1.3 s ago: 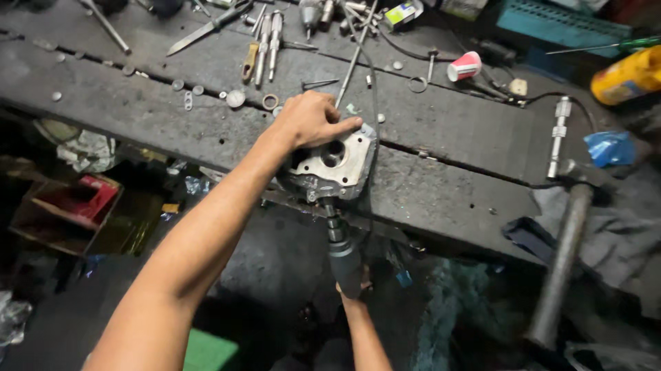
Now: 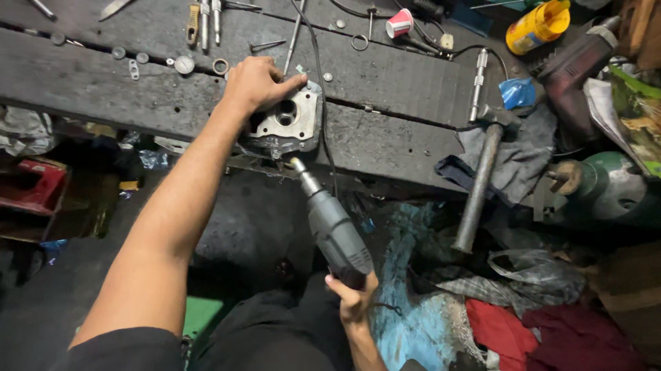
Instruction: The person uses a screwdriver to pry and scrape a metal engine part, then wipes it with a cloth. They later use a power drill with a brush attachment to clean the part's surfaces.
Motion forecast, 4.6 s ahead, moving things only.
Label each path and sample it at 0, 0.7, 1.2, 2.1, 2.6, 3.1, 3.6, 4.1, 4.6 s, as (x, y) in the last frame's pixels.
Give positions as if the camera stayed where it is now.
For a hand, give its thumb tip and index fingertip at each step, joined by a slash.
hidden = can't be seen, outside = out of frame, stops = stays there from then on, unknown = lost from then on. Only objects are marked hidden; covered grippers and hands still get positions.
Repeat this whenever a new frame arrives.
grey power drill with brush attachment: (335, 229) (369, 197) (357, 234) (340, 217) (342, 225) (338, 227) (352, 220) (336, 223) (303, 218)
left hand: (312, 79)/(279, 82) (310, 77)/(284, 81) (310, 68)/(278, 81) (310, 69)/(282, 82) (310, 70)/(284, 82) (311, 71)/(285, 81) (309, 71)/(284, 80) (306, 68)/(281, 82) (299, 65)/(274, 81)
right hand: (335, 278)/(337, 264) (382, 241)/(378, 231) (359, 286)/(371, 263) (340, 247)/(363, 225) (342, 251)/(367, 231) (333, 260)/(356, 237) (344, 268)/(342, 260) (325, 259)/(324, 254) (275, 236)/(279, 236)

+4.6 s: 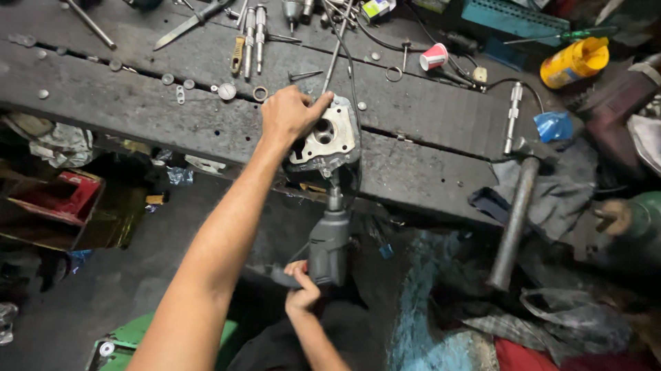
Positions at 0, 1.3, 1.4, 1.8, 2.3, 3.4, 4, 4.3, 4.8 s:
grey power drill with brush attachment: (329, 243) (374, 218) (349, 248) (366, 275) (333, 244) (324, 245) (368, 233) (431, 235) (456, 194)
metal engine cylinder head: (324, 136) (321, 145) (320, 146) (312, 145) (298, 140) (317, 137) (329, 135) (322, 133) (321, 145)
left hand: (336, 95)/(309, 109) (342, 105)/(314, 110) (337, 108)/(309, 113) (329, 107)/(303, 109) (315, 104)/(290, 111) (329, 98)/(300, 113) (336, 94)/(312, 107) (328, 91)/(305, 112) (352, 174)/(321, 162)
right hand: (301, 261)/(304, 260) (413, 268)/(409, 227) (383, 289)/(382, 250) (367, 317)/(371, 299) (321, 276)/(320, 269) (300, 263)/(316, 258) (395, 294)/(403, 230) (447, 292)/(462, 252) (471, 246)/(489, 204)

